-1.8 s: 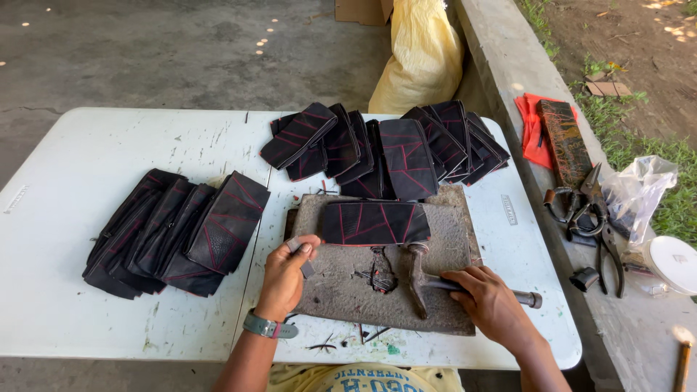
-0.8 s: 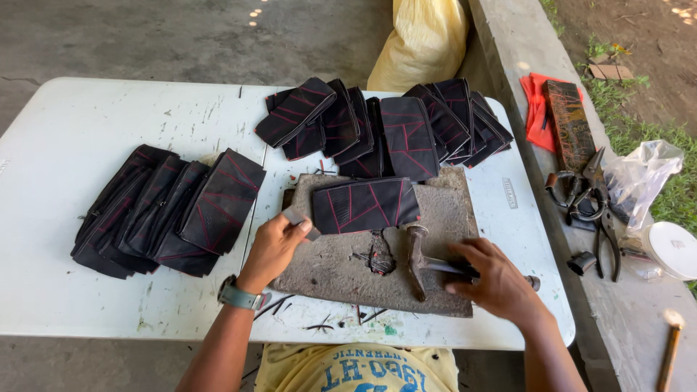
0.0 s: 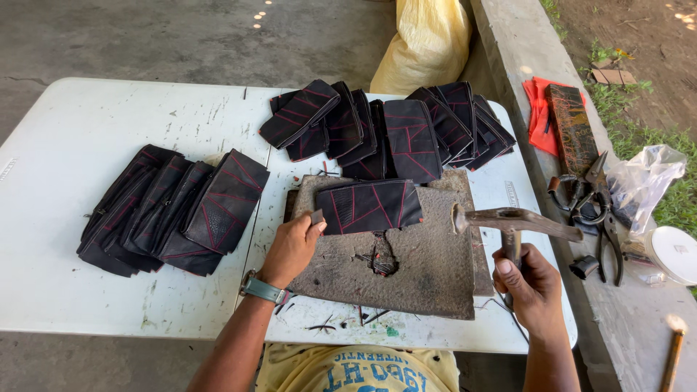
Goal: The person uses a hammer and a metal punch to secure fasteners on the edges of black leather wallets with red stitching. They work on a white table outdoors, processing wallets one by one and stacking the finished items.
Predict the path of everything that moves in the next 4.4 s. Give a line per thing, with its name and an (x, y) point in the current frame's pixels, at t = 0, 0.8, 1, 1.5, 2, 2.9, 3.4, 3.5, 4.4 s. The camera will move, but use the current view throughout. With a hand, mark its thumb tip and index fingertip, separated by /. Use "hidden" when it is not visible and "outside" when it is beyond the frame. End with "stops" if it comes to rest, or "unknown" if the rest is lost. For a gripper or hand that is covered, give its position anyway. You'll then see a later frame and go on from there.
metal claw hammer: (512, 234) (416, 183) (380, 224) (375, 231) (420, 212) (343, 204) (460, 255) (476, 273) (476, 273)
small flat metal punch: (316, 219) (322, 225) (319, 230) (310, 211) (302, 205) (314, 219) (316, 217) (314, 219) (319, 214)
black red-stitched leather wallet: (368, 207) (368, 207) (368, 207) (368, 207) (368, 207) (368, 207) (368, 207) (380, 236) (413, 233)
left hand: (324, 224)/(318, 220) (326, 230)/(318, 224) (322, 235)/(315, 229) (319, 219)/(314, 218) (311, 209)/(310, 211) (324, 219)/(315, 225) (323, 221)/(313, 223) (322, 224)/(313, 227) (323, 220)/(332, 216)
right hand: (502, 263)/(498, 261) (401, 202)/(399, 200) (401, 232)/(397, 212) (384, 241)/(385, 215) (418, 239)/(427, 217) (371, 209)/(370, 205) (443, 261)/(448, 230) (408, 241)/(420, 200) (426, 220)/(432, 226)

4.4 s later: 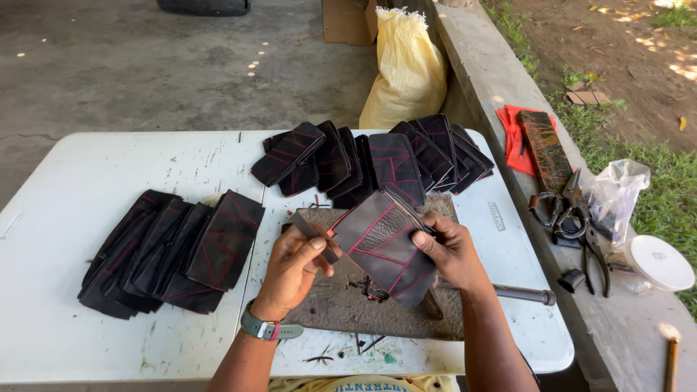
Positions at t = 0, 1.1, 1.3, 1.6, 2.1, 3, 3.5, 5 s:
small flat metal punch: (313, 237) (332, 282) (332, 304) (300, 298) (295, 255) (271, 286) (292, 232) (313, 240)
black red-stitched leather wallet: (387, 246) (360, 261) (365, 273) (352, 263) (357, 318) (317, 271) (342, 224) (342, 224)
left hand: (317, 242)/(325, 238) (344, 283)/(343, 282) (352, 314)/(341, 322) (318, 298)/(315, 304) (322, 249)/(321, 252) (300, 287)/(287, 300) (318, 229)/(313, 234) (321, 246)/(316, 246)
right hand: (415, 236)/(421, 242) (419, 295)/(385, 243) (389, 309)/(378, 228) (379, 297)/(350, 269) (360, 294)/(347, 259) (370, 229)/(362, 207) (325, 369)/(310, 341) (452, 287)/(451, 262)

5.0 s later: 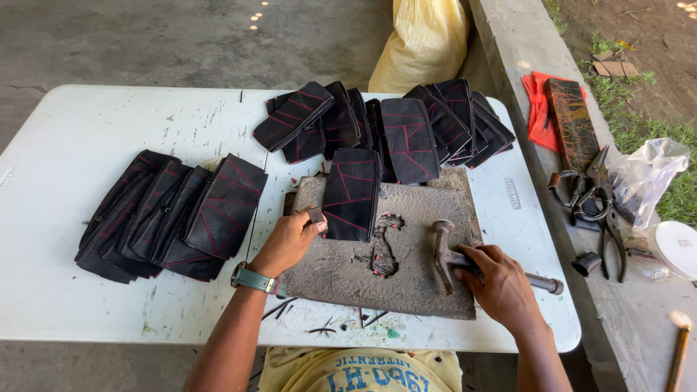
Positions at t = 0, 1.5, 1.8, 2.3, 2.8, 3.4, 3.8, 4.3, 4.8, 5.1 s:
metal claw hammer: (474, 265) (582, 171) (402, 220) (379, 232) (376, 234) (385, 190) (396, 209) (425, 263) (413, 257) (413, 257)
small flat metal punch: (316, 217) (322, 223) (322, 229) (303, 211) (306, 212) (312, 222) (314, 228) (313, 221) (312, 218) (325, 240)
black red-stitched leather wallet: (352, 194) (352, 194) (352, 194) (352, 194) (352, 194) (352, 194) (352, 194) (352, 194) (351, 163) (378, 159)
left hand: (324, 223)/(319, 222) (329, 229)/(320, 225) (325, 241)/(322, 232) (314, 219)/(311, 217) (317, 218)/(311, 222) (322, 223)/(306, 235) (321, 227)/(307, 236) (320, 227)/(307, 234) (320, 227)/(308, 228) (329, 243)/(325, 244)
right hand: (458, 270)/(459, 245) (484, 177)/(488, 185) (397, 214)/(402, 200) (379, 223)/(374, 212) (380, 227)/(372, 206) (363, 184)/(363, 166) (384, 202)/(377, 184) (406, 251)/(404, 223) (371, 189)/(386, 178) (399, 182)/(414, 168)

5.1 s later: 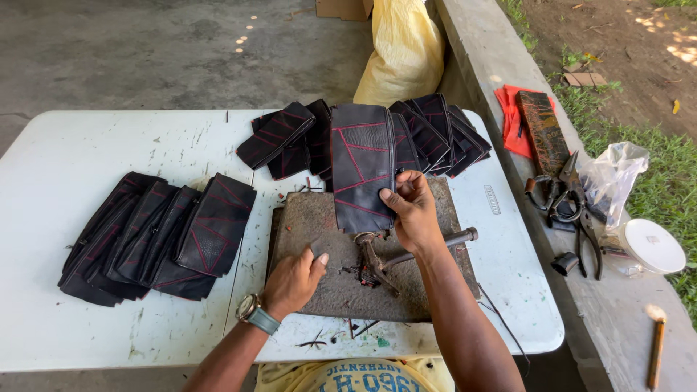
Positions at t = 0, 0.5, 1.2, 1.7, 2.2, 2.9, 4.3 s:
metal claw hammer: (403, 257) (403, 257) (403, 257) (403, 257) (403, 257) (403, 257) (436, 250)
small flat metal punch: (317, 250) (289, 264) (209, 290) (295, 240) (269, 222) (282, 215) (309, 231)
black red-stitched leather wallet: (363, 169) (346, 255) (217, 215) (228, 222) stops
black red-stitched leather wallet: (404, 144) (404, 144) (404, 144) (392, 154) (337, 237) (340, 234) (349, 219)
left hand: (321, 253)/(317, 255) (303, 261)/(305, 265) (209, 277)/(219, 272) (314, 239)/(320, 230) (286, 223)/(289, 227) (293, 214)/(292, 210) (315, 233)/(311, 236)
right hand: (386, 191)/(399, 178) (378, 248)/(370, 229) (387, 239)/(398, 237) (408, 182)/(424, 163) (379, 234)/(370, 221) (420, 271)/(417, 243) (438, 261)/(442, 232)

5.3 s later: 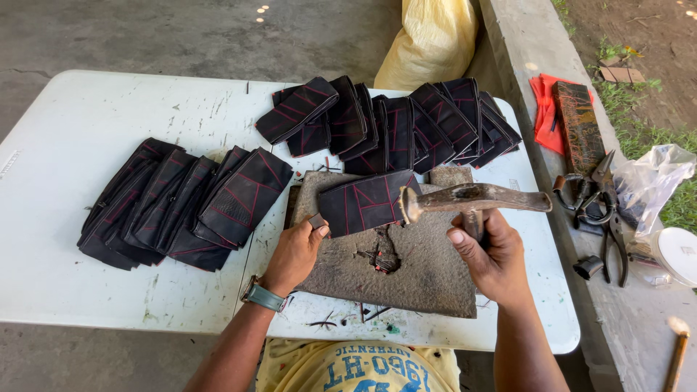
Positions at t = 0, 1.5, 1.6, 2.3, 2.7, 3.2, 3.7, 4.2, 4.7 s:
metal claw hammer: (473, 212) (449, 200) (570, 189) (406, 233) (392, 230) (386, 227) (545, 139) (472, 234) (470, 245)
small flat metal punch: (317, 222) (325, 229) (326, 228) (323, 216) (312, 205) (318, 203) (328, 213) stops
black red-stitched leather wallet: (368, 203) (368, 203) (368, 203) (368, 203) (368, 203) (368, 203) (368, 203) (368, 203) (381, 239)
left hand: (326, 227)/(323, 226) (328, 235)/(320, 232) (331, 232)/(323, 224) (326, 224)/(323, 219) (319, 206)/(318, 202) (327, 209)/(326, 206) (333, 218)/(322, 221) (329, 223)/(320, 219) (328, 223)/(318, 219)
right hand: (453, 234)/(460, 229) (436, 202)/(433, 178) (489, 176)/(480, 187) (405, 245)/(407, 222) (391, 240)/(387, 214) (389, 239)/(387, 214) (465, 158)/(500, 139) (464, 242)/(453, 216) (374, 230)/(386, 214)

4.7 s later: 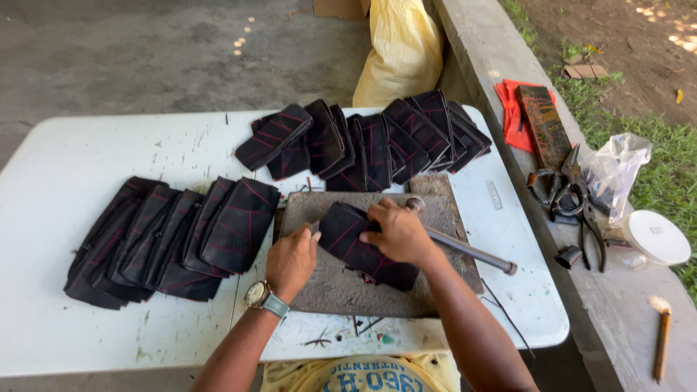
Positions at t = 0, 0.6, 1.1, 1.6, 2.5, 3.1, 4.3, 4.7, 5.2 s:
metal claw hammer: (441, 236) (441, 236) (441, 236) (439, 242) (489, 214) (579, 185) (368, 234) stops
small flat metal punch: (314, 229) (319, 230) (271, 249) (312, 223) (321, 225) (332, 229) (314, 224) (301, 222) (300, 218)
black red-stitched leather wallet: (368, 246) (384, 204) (336, 211) (346, 197) stops
left hand: (317, 235)/(308, 233) (325, 231)/(322, 237) (275, 249)/(281, 246) (321, 230)/(318, 226) (331, 231)/(329, 229) (336, 235)/(331, 229) (321, 232)/(317, 226) (309, 220)/(303, 222) (312, 221)/(305, 230)
right hand: (362, 238)/(373, 222) (400, 192)/(411, 175) (342, 278)/(338, 230) (424, 245)/(428, 212) (477, 236)/(483, 234) (559, 175)/(552, 181) (385, 231)/(379, 221) (388, 235)/(373, 213) (388, 233)/(375, 215)

